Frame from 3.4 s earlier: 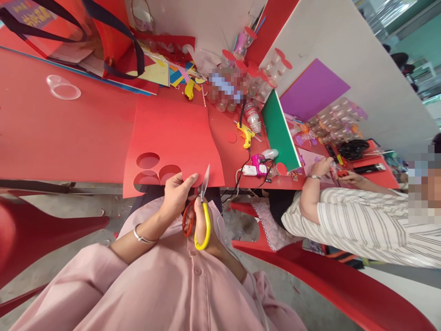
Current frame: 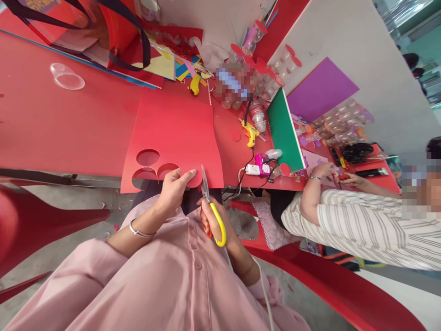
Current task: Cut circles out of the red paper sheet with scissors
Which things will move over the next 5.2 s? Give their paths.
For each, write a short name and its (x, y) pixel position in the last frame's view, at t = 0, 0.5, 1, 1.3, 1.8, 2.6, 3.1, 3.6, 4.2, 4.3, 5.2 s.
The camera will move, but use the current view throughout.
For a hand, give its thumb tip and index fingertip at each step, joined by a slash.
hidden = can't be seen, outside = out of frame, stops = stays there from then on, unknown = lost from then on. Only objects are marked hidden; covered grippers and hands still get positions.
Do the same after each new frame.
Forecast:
scissors with yellow and red handles: hidden hidden (211, 203) (211, 204) (204, 208) (202, 211) (198, 212) (189, 205) (192, 200) (192, 200) (200, 207)
red paper sheet with round holes: (174, 142) (173, 141) (172, 140) (173, 140) (167, 141) (162, 137) (158, 134) (153, 133) (153, 134) (154, 135) (175, 142)
left hand: (196, 169)/(194, 172) (195, 169)/(195, 171) (194, 169)/(193, 170) (195, 169)/(193, 171) (184, 176)/(175, 188) (188, 177)/(187, 183) (181, 178)/(183, 185) (175, 178)/(176, 188) (178, 182)/(177, 191) (179, 183)/(177, 191) (192, 182)/(186, 192)

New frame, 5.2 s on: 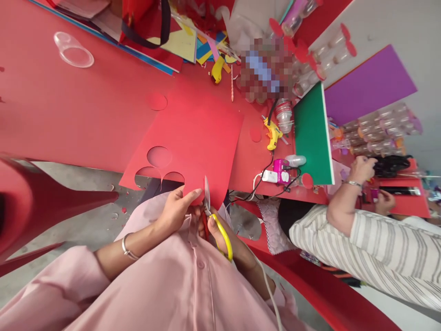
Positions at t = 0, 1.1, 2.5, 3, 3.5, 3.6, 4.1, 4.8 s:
left hand: (205, 190)/(198, 198) (201, 188)/(194, 196) (201, 188)/(195, 196) (201, 188)/(194, 193) (200, 189)/(193, 194) (199, 189)/(193, 195) (198, 186)/(192, 194) (197, 184)/(191, 191)

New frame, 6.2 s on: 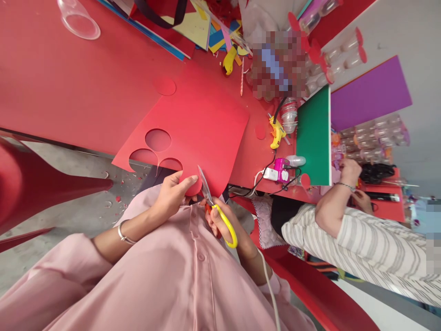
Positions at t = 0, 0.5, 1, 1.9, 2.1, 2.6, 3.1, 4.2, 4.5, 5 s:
scissors with yellow and red handles: (213, 205) (213, 205) (214, 204) (214, 202) (215, 202) (214, 202) (212, 203) (193, 205) (190, 202) (189, 200)
red paper sheet with round holes: (192, 130) (191, 130) (190, 130) (190, 130) (192, 130) (192, 131) (192, 133) (202, 146) (202, 145) (200, 142)
left hand: (201, 176)/(194, 182) (199, 176)/(194, 182) (198, 176)/(193, 182) (197, 175)/(192, 182) (197, 175)/(193, 181) (196, 176)/(193, 181) (196, 176)/(191, 183) (188, 172)/(175, 185) (187, 171)/(172, 181) (186, 169)/(172, 182)
right hand: (209, 208)/(199, 207) (210, 207)/(199, 207) (210, 205)/(201, 209) (208, 205)/(204, 207) (207, 205)/(204, 208) (208, 205)/(202, 207) (207, 206)/(201, 209) (194, 207)/(180, 212) (189, 204)/(175, 208) (187, 201)/(179, 210)

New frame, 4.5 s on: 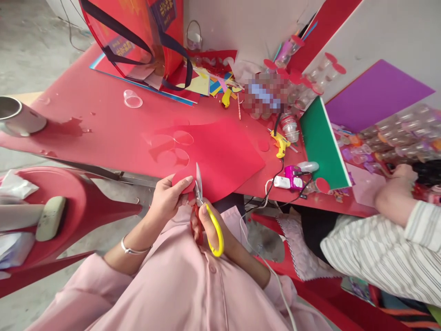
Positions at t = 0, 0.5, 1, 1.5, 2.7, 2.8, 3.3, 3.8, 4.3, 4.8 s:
scissors with yellow and red handles: (202, 205) (201, 203) (201, 203) (199, 204) (197, 205) (197, 205) (196, 206) stops
red paper sheet with round holes: (207, 157) (205, 156) (204, 156) (202, 156) (198, 159) (198, 159) (197, 159) stops
left hand: (197, 177)/(187, 188) (196, 177)/(187, 188) (195, 177)/(187, 189) (192, 178)/(184, 190) (189, 181)/(183, 191) (189, 181)/(183, 191) (188, 181)/(182, 190) (185, 181)/(180, 192) (183, 181)/(177, 192) (180, 182)/(175, 190)
right hand: (200, 204)/(191, 212) (198, 201)/(194, 213) (198, 203)/(194, 215) (196, 203)/(193, 217) (193, 206)/(192, 217) (193, 206)/(192, 219) (193, 206)/(189, 215) (193, 206)/(192, 219) stops

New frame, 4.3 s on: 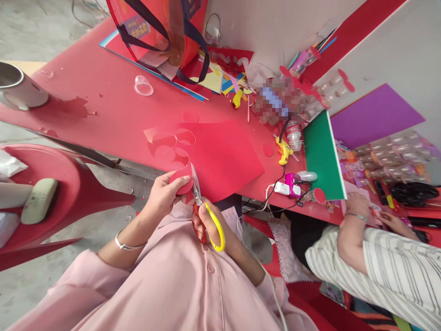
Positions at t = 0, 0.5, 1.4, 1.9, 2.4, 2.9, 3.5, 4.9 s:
scissors with yellow and red handles: (201, 204) (200, 205) (200, 204) (196, 204) (195, 206) (196, 190) stops
red paper sheet with round holes: (207, 157) (205, 157) (206, 157) (203, 158) (215, 167) (219, 160) stops
left hand: (192, 177)/(185, 187) (190, 178)/(183, 186) (190, 179)/(182, 184) (186, 177)/(180, 180) (191, 178)/(178, 180) (193, 162)/(182, 163) stops
right hand: (200, 203)/(190, 210) (198, 204)/(189, 211) (198, 204)/(189, 210) (195, 204)/(187, 212) (194, 206)/(182, 214) (200, 183)/(185, 190) stops

